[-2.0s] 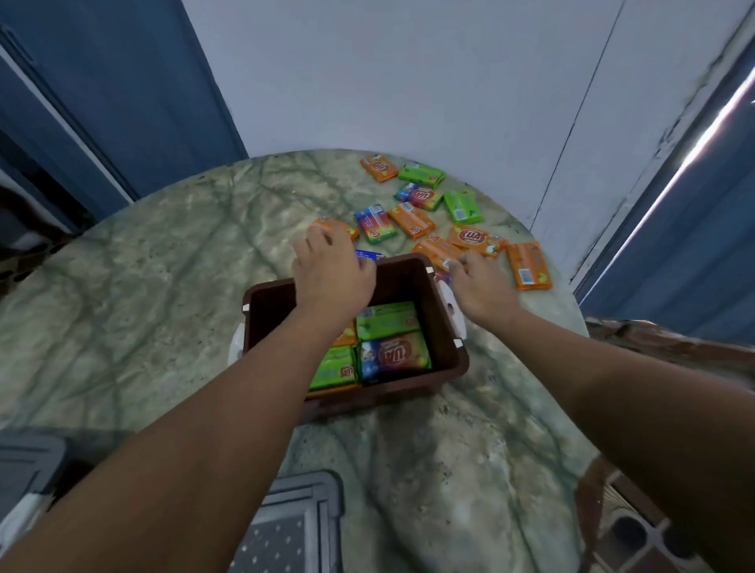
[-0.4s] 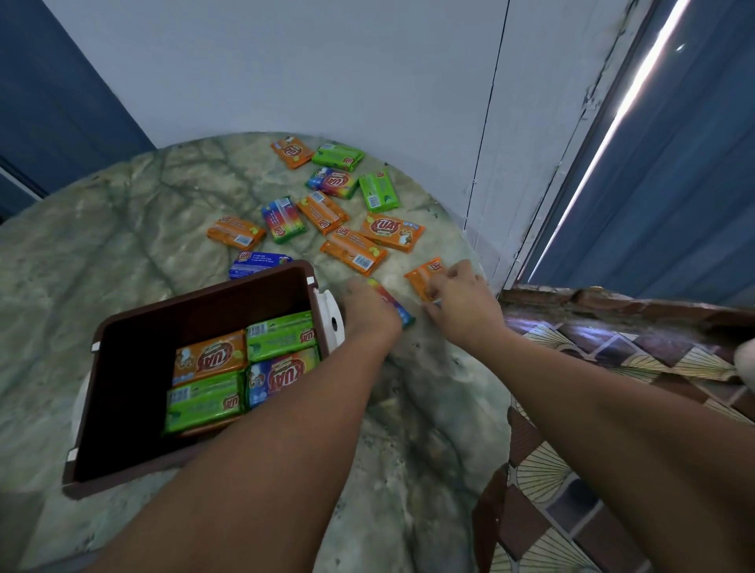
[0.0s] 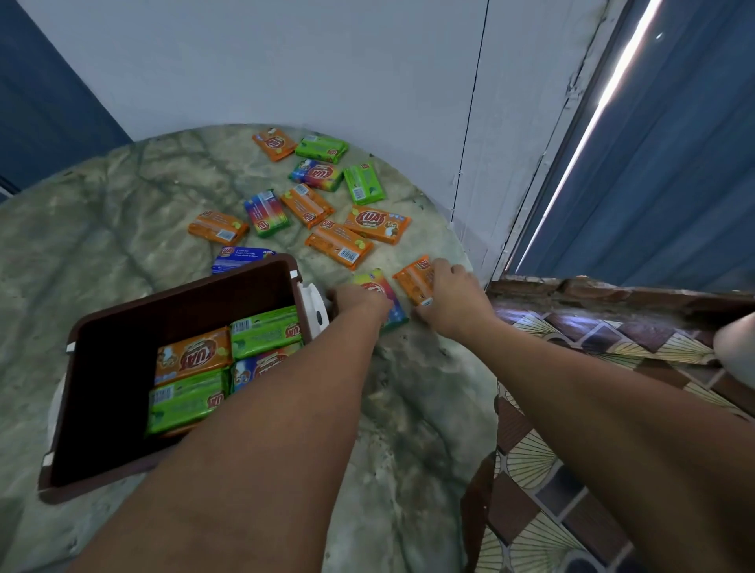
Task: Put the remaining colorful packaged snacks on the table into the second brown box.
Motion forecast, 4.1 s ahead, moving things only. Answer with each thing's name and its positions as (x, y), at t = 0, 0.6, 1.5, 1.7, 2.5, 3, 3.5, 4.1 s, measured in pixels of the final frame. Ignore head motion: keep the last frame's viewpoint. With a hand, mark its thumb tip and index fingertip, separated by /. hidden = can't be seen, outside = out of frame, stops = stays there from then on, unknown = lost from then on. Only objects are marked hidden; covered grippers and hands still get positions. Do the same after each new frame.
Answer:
open brown plastic box: (183, 372) (183, 372) (183, 372) (183, 372) (183, 372) (182, 380) (192, 368) (133, 388)
rainbow snack packet: (373, 279) (366, 253) (174, 291) (196, 330) (213, 342) (134, 371) stops
orange snack packet: (416, 280) (409, 270) (229, 298) (238, 333) (247, 334) (210, 337) stops
right hand: (415, 305)/(437, 273) (391, 301)/(433, 267) (241, 346)/(249, 275) (253, 368)/(236, 306) (276, 335)/(240, 311) (268, 292)/(289, 254) (290, 299)/(300, 251) (234, 297)/(248, 267)

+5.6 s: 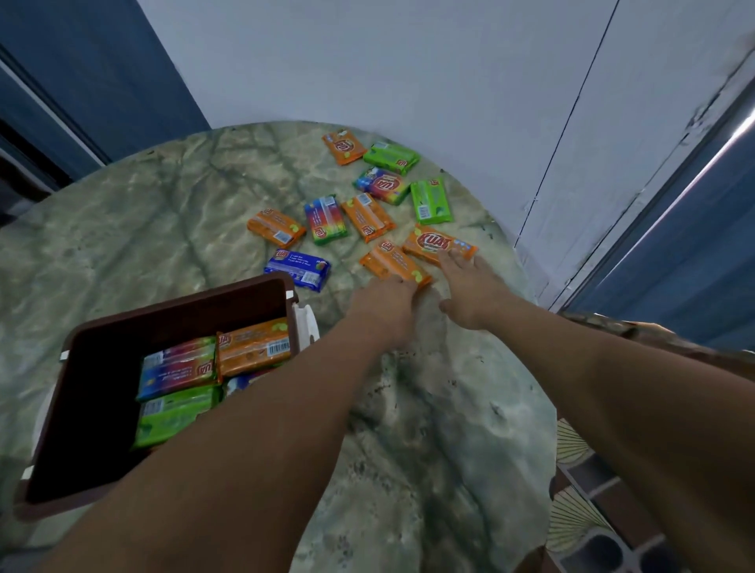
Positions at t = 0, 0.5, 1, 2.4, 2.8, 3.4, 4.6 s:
orange snack packet: (395, 265) (387, 289) (396, 297) (160, 369) (184, 408) (192, 405) (120, 428)
orange snack packet: (439, 245) (428, 274) (431, 285) (218, 354) (233, 390) (237, 397) (191, 390)
left hand: (411, 309)/(415, 286) (410, 287)/(367, 294) (411, 315)/(392, 305) (184, 394)/(154, 353) (191, 434)/(197, 382) (187, 417)/(192, 393) (44, 427)/(18, 408)
right hand: (441, 301)/(444, 251) (425, 296)/(441, 282) (431, 309)/(452, 275) (222, 412)/(230, 320) (247, 423)/(231, 352) (245, 416)/(224, 379) (257, 348)/(264, 304)

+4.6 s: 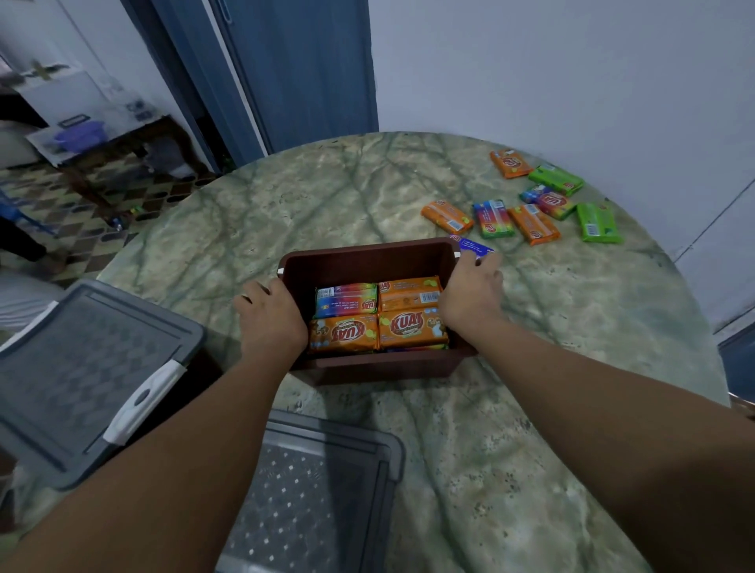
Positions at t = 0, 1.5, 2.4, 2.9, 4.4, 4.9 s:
blue snack packet: (474, 247) (465, 247) (481, 261) (514, 263) (353, 229) (342, 292)
orange snack packet: (533, 223) (533, 223) (530, 220) (533, 236) (418, 233) (390, 283)
left hand: (288, 314)/(273, 296) (496, 269)/(484, 258) (505, 266)/(472, 269) (527, 278)/(511, 274) (379, 227)/(352, 237) (350, 317)/(336, 270)
right hand: (453, 299)/(467, 265) (530, 264)/(522, 248) (519, 256)/(528, 223) (531, 252)/(540, 243) (406, 263)/(431, 215) (394, 306)/(387, 256)

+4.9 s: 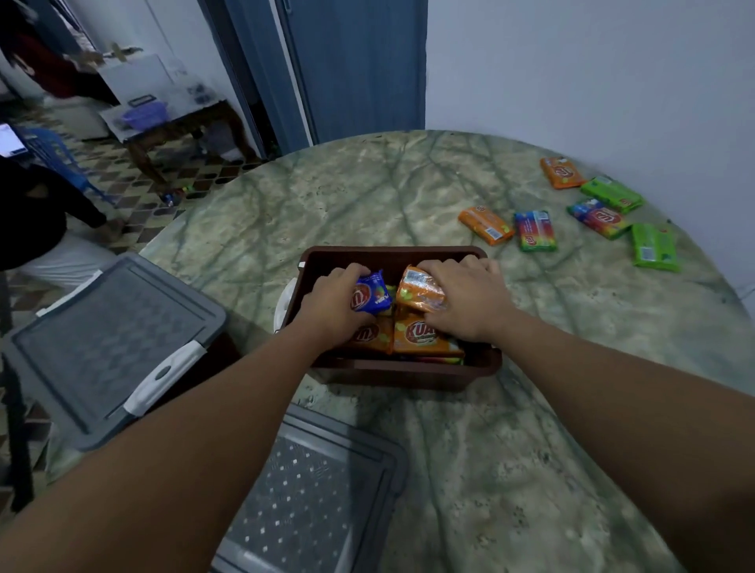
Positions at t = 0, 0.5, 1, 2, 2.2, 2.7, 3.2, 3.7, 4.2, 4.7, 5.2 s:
rainbow snack packet: (534, 229) (534, 229) (534, 229) (534, 229) (534, 229) (541, 227) (550, 244) (556, 266) (565, 231) (522, 193) (401, 224)
green snack packet: (654, 246) (654, 246) (654, 246) (654, 246) (654, 246) (654, 246) (659, 241) (645, 255) (607, 252) (552, 220) (441, 238)
left hand: (375, 319)/(367, 270) (370, 314)/(380, 292) (370, 307)/(380, 289) (577, 244)/(567, 245) (581, 245)/(570, 245) (571, 250)/(551, 243) (587, 261)/(566, 270) (596, 269)/(555, 261) (587, 247)/(561, 236) (558, 194)/(533, 198) (435, 230)/(408, 229)
right hand: (422, 314)/(421, 262) (424, 309)/(419, 278) (423, 301)/(418, 272) (591, 253)/(592, 243) (604, 252)/(605, 242) (623, 258)/(626, 246) (617, 266)/(636, 242) (626, 266)/(644, 262) (595, 264)/(631, 242) (535, 238)/(566, 214) (431, 270)/(455, 218)

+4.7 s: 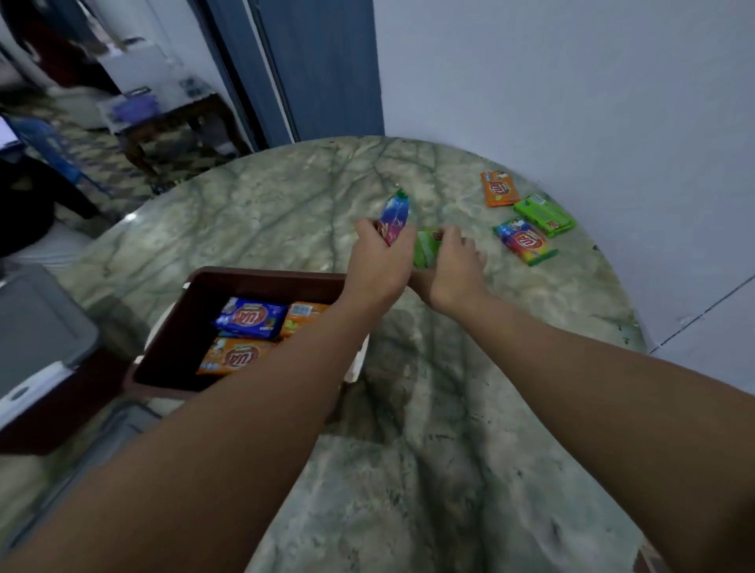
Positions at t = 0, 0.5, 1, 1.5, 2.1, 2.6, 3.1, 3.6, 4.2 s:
open brown plastic box: (250, 337) (250, 337) (250, 337) (250, 337) (252, 348) (266, 348) (334, 339) (424, 314) (466, 298)
rainbow snack packet: (394, 217) (256, 251) (246, 346) (258, 351) (412, 321) stops
green snack packet: (427, 247) (304, 265) (282, 344) (293, 356) (488, 316) stops
left hand: (407, 226)/(389, 228) (256, 267)/(245, 262) (223, 381)/(230, 328) (222, 362)/(240, 329) (169, 329)/(149, 333) (175, 330)/(155, 332) (234, 323)/(215, 324) (320, 304)/(297, 296) (364, 301)/(333, 288)
right hand: (393, 270)/(437, 242) (271, 304)/(312, 247) (273, 393)/(262, 313) (284, 393)/(270, 332) (330, 322)/(350, 299) (339, 318)/(356, 297) (396, 309)/(419, 287) (493, 284)/(506, 264) (526, 265)/(535, 243)

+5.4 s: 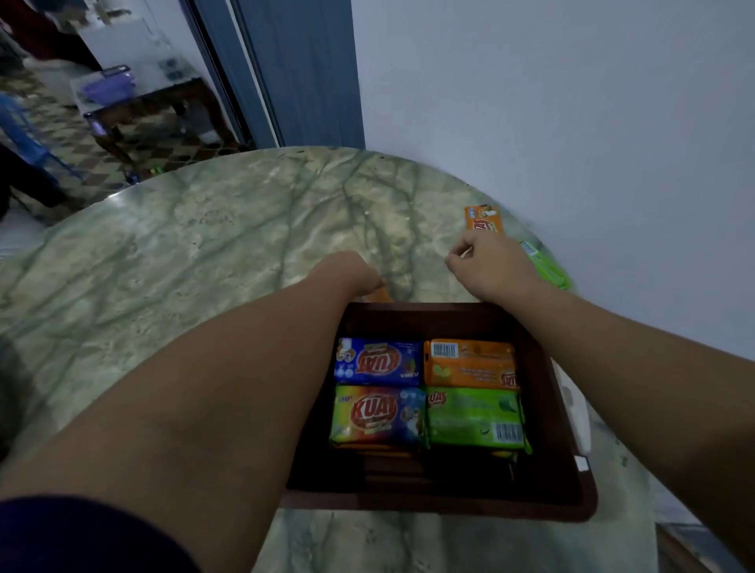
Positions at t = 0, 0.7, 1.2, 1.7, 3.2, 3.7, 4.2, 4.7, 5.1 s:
open brown plastic box: (431, 408) (431, 408) (431, 408) (431, 408) (431, 408) (428, 398) (411, 360) (375, 312) (374, 313)
orange snack packet: (377, 293) (418, 252) (439, 233) (439, 228) (421, 384) (379, 394) (379, 394) (379, 394) (337, 299)
rainbow snack packet: hidden (494, 288) (495, 271) (477, 228) (453, 346) (405, 279) stops
left hand: (383, 277)/(357, 280) (408, 277)/(399, 265) (437, 255)/(414, 235) (451, 240)/(419, 228) (398, 372)/(411, 346) (332, 360)/(300, 334) (301, 335)/(287, 314) (278, 299)/(262, 281) (329, 306)/(331, 284)
right hand: (448, 255)/(453, 262) (486, 290)/(504, 273) (483, 294)/(517, 259) (461, 255)/(496, 210) (465, 383)/(449, 331) (521, 343)/(537, 318) (492, 307)/(501, 283) (451, 259)/(455, 241) (445, 259)/(448, 242)

